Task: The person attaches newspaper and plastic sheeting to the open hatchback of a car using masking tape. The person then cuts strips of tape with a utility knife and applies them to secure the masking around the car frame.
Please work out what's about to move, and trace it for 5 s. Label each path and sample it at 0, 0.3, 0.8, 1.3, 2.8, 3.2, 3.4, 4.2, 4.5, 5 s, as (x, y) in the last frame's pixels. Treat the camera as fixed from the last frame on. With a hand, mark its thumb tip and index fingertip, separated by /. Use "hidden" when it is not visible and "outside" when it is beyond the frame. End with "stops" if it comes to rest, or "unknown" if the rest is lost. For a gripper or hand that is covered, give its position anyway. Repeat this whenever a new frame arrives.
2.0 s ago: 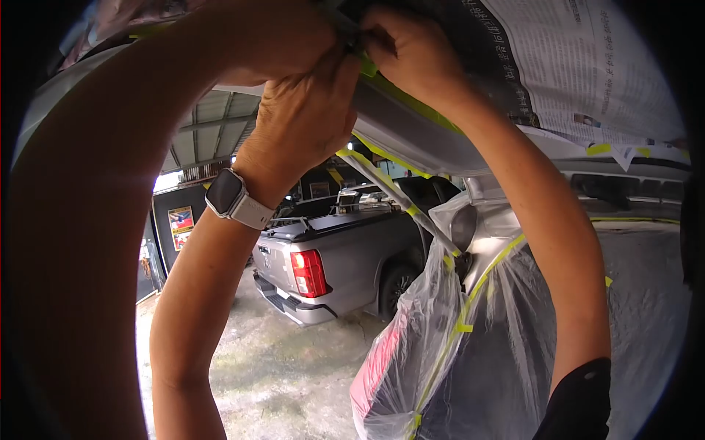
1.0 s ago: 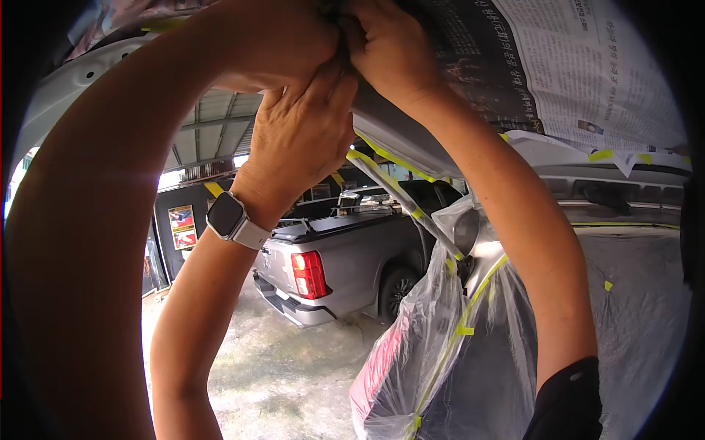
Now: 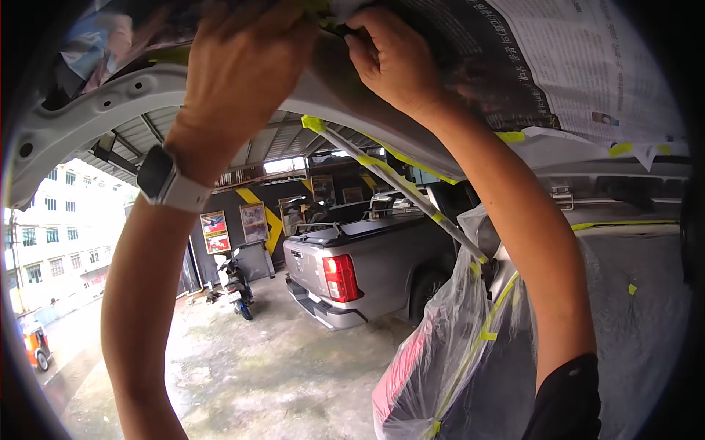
left hand: (301, 39)/(316, 22) (300, 22)/(310, 13) (307, 17)/(318, 7) (297, 25)/(308, 14) (329, 114)/(315, 91) (353, 63)/(332, 34) (349, 63)/(335, 39) (336, 61)/(324, 45) (335, 59)/(323, 44) (330, 55)/(330, 45)
right hand: (354, 33)/(357, 22) (359, 31)/(364, 20) (359, 31)/(361, 15) (381, 35)/(383, 22) (338, 38)/(347, 47) (346, 33)/(351, 27) (317, 29)/(320, 20) (324, 22)/(328, 21) (325, 24)/(324, 20) (351, 23)/(318, 16)

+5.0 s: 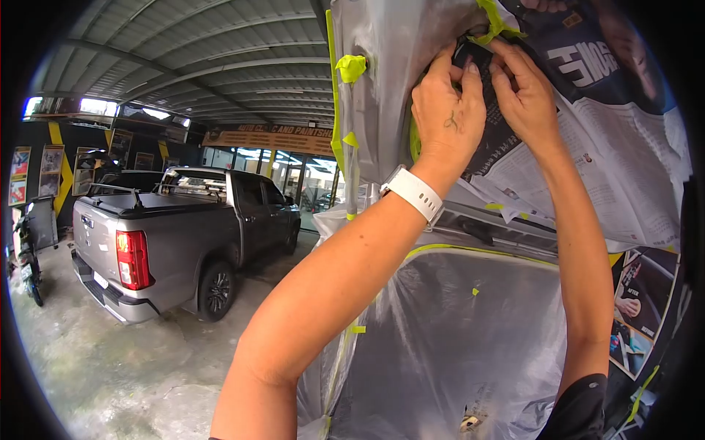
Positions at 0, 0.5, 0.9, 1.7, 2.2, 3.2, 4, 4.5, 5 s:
left hand: (475, 67)/(449, 43) (477, 68)/(451, 46) (486, 78)/(471, 42) (483, 38)/(464, 42) (478, 40)/(459, 44) (526, 69)/(517, 78) (509, 83)/(507, 80) (506, 71)/(500, 65) (507, 72)/(506, 61)
right hand: (493, 65)/(485, 36) (493, 74)/(492, 51) (487, 60)/(489, 40) (487, 37)/(480, 30) (489, 30)/(474, 24) (480, 52)/(471, 47) (463, 33)/(453, 33) (474, 48)/(462, 40) (466, 43)/(462, 38)

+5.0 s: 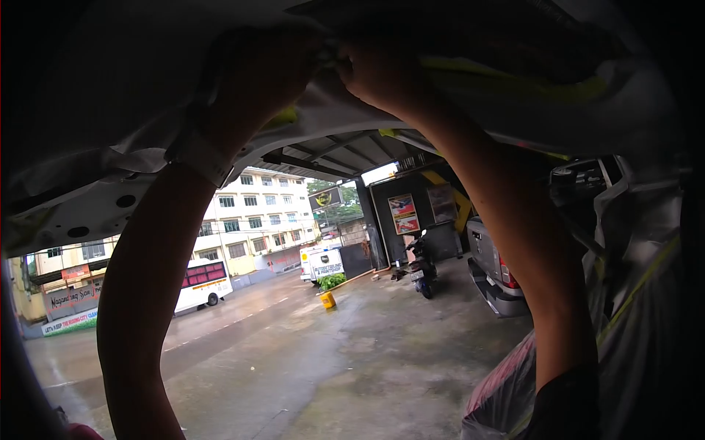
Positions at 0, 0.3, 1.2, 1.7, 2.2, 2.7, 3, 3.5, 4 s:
left hand: (325, 51)/(321, 41) (357, 57)/(351, 46) (347, 71)/(349, 58) (327, 74)/(330, 70) (326, 74)/(325, 72) (332, 73)/(330, 72) (329, 69)/(329, 71) (334, 68)/(339, 63) (328, 82)/(330, 66)
right hand: (339, 61)/(341, 56) (376, 57)/(370, 50) (362, 56)/(357, 54) (360, 73)/(351, 65) (357, 67)/(354, 67) (362, 79)/(352, 77) (367, 71)/(358, 68) (370, 74)/(354, 71) (380, 62)/(368, 52)

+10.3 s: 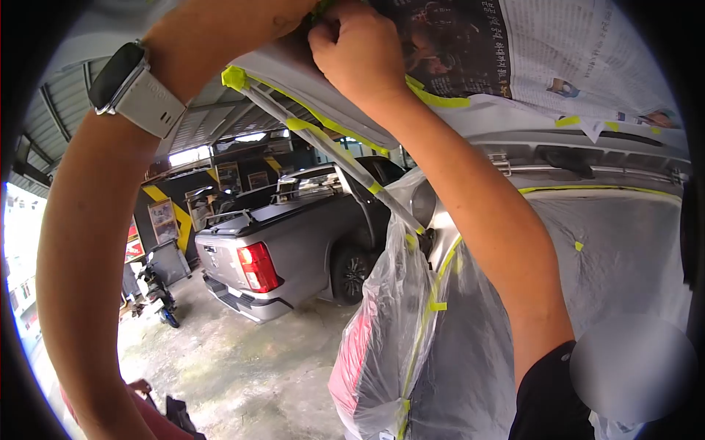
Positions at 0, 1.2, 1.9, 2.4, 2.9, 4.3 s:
yellow-green masking tape strip: hidden (338, 29) (370, 55) (366, 48) (389, 66) (501, 388)
left hand: (301, 1)/outside outside (328, 24)/(342, 11) (344, 27)/(351, 19) (345, 15)/outside (349, 3)/outside
right hand: (322, 22)/(322, 15) (359, 12)/(362, 15) (368, 35)/(378, 38) (388, 36)/(392, 35) (396, 57)/(401, 62) (515, 339)/(520, 335)

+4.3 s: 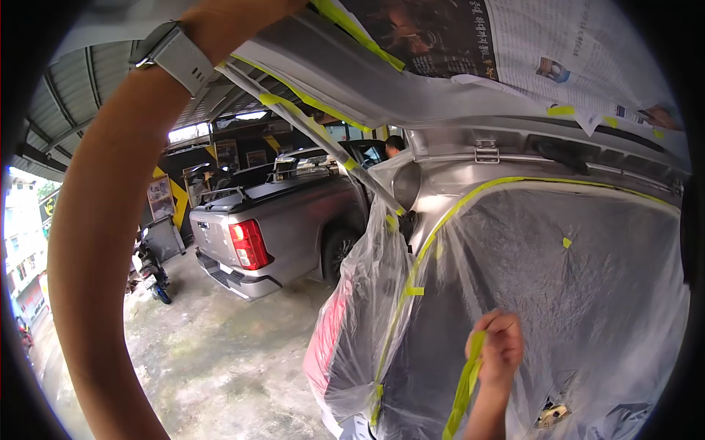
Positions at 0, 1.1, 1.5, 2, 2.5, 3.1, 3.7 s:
yellow-green masking tape strip: (466, 383) (354, 431) outside outside outside outside outside
left hand: outside outside (269, 88)/(289, 29) outside outside outside outside
right hand: (484, 332)/(492, 329) (363, 423)/(368, 424) (372, 431)/(374, 432) outside outside outside (455, 405)/(460, 398)

